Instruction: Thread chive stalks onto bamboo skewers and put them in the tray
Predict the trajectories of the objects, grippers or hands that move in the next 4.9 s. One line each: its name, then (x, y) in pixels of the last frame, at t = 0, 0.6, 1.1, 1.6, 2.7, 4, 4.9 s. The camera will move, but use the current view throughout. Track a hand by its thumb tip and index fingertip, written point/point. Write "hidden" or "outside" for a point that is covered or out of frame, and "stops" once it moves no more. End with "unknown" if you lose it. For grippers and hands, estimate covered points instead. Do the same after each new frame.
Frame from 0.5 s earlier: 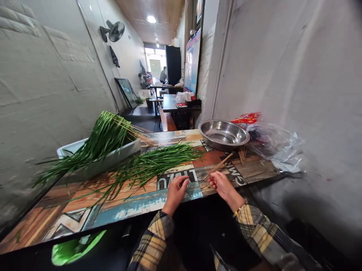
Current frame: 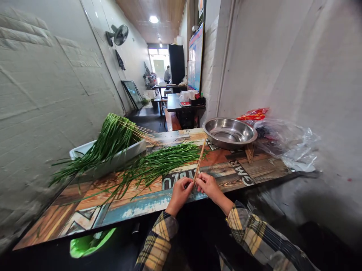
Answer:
bunch of bamboo skewers: (200, 160) (211, 162) (212, 160) (256, 149) (249, 155) stops
single bamboo skewer: hidden hidden hidden (201, 160) (202, 162) (210, 169) (212, 168)
pile of loose chives: (161, 162) (161, 162) (161, 162) (161, 162) (161, 162) (167, 156) (169, 158)
left hand: (194, 182)/(195, 186) (195, 181)/(195, 184) (195, 180)/(193, 188) (193, 179)/(191, 187) (192, 182)/(192, 188) (180, 169)/(181, 154) (183, 157)/(183, 151)
right hand: (195, 179)/(198, 183) (199, 171)/(201, 175) (201, 170)/(203, 176) (245, 156)/(243, 161) unknown

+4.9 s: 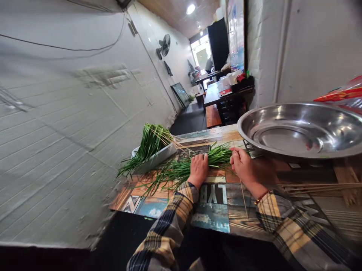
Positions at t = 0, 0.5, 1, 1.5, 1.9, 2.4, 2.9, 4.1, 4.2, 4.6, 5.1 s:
single bamboo skewer: (242, 188) (242, 192) (242, 191) (243, 192) (244, 192) (244, 192) (245, 192) (235, 189) stops
pile of loose chives: (191, 163) (194, 176) (193, 176) (191, 173) (192, 162) (194, 164) (194, 162) (185, 158) stops
left hand: (207, 164)/(208, 156) (210, 190)/(211, 173) (203, 194)/(202, 179) (216, 184)/(215, 173) (211, 174)/(209, 165) (196, 177)/(192, 159) (197, 169)/(201, 171) (211, 162)/(214, 164) stops
right hand: (234, 151)/(229, 150) (231, 154)/(227, 154) (231, 155)/(226, 155) (230, 155)/(225, 155) (232, 153)/(226, 152) (232, 153)/(227, 151) (229, 154)/(224, 153) (218, 164)/(216, 163) (218, 165)/(215, 164) (220, 162)/(218, 160) (219, 160)/(217, 160)

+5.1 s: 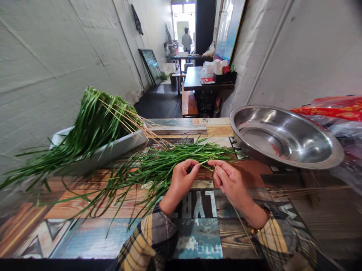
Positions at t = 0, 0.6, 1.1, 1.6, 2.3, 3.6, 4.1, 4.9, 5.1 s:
single bamboo skewer: (234, 208) (250, 152) (192, 175) (218, 174) (230, 207) (231, 208) stops
small bunch of chive stalks: (203, 164) hidden hidden (209, 178) (200, 165) (200, 164) (200, 165) stops
left hand: (199, 165)/(199, 169) (186, 156)/(186, 160) (193, 161)/(192, 168) (217, 182)/(213, 186) (200, 166)/(199, 167) (200, 166)/(199, 166) (200, 167)/(200, 169) (204, 171)/(205, 174) (196, 164)/(200, 162)
right hand: (215, 166)/(209, 164) (260, 153)/(256, 153) (202, 192)/(185, 192) (216, 158)/(215, 152) (209, 174)/(201, 167) (208, 175)/(200, 165) (208, 174)/(199, 168) (206, 172)/(205, 175) (209, 170)/(206, 165)

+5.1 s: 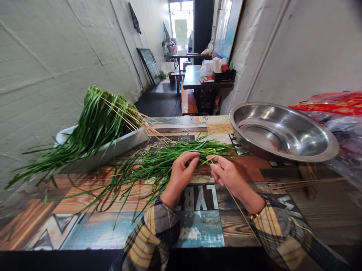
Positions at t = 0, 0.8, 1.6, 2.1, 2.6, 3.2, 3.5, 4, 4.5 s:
left hand: (198, 159)/(201, 157) (194, 158)/(195, 160) (201, 161)/(202, 164) (201, 161)/(203, 163) (201, 162)/(205, 164) (202, 163)/(206, 166) (202, 163)/(206, 165) (188, 157)/(189, 156) (200, 161)/(203, 162)

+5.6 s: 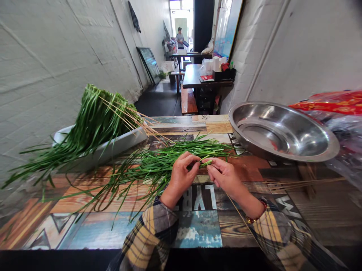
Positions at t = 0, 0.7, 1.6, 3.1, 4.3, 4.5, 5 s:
small bunch of chive stalks: (203, 165) (203, 165) (204, 165) (201, 172) (204, 168) stops
left hand: (198, 162)/(202, 164) (198, 162)/(203, 163) (200, 164)/(205, 165) (192, 166)/(195, 168) (200, 162)/(204, 162) (198, 161)/(202, 160) (200, 163)/(203, 166)
right hand: (206, 166)/(201, 164) (206, 167)/(200, 163) (207, 167)/(205, 161) (206, 166)/(207, 171) (208, 162)/(206, 164) stops

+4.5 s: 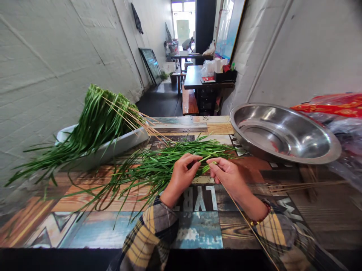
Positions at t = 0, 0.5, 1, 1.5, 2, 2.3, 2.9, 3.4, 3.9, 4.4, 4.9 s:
single bamboo skewer: (236, 205) (237, 205) (236, 204) (236, 204) (237, 205) (236, 205) (232, 205) (231, 201) (228, 200) (246, 221) (255, 223)
small bunch of chive stalks: (205, 168) (205, 168) (205, 168) (205, 168) (205, 168) (205, 168) (206, 167) (202, 161) (207, 166) (211, 182) (211, 181)
left hand: (200, 162)/(203, 160) (201, 164)/(204, 166) (201, 165)/(206, 165) (202, 165)/(206, 165) (202, 165)/(207, 165) (202, 165)/(207, 165) (208, 167)/(211, 172) (201, 161)/(198, 172) (209, 166)/(206, 178) (202, 167)/(204, 158) (191, 153)/(193, 151)
right hand: (209, 164)/(207, 164) (209, 164)/(207, 166) (208, 164)/(208, 167) (209, 164)/(207, 166) (209, 164)/(208, 167) (209, 165)/(208, 157) (208, 165)/(207, 162) (206, 169)/(207, 176) (207, 169)/(210, 177) (224, 174)/(224, 180) (231, 175)/(231, 180)

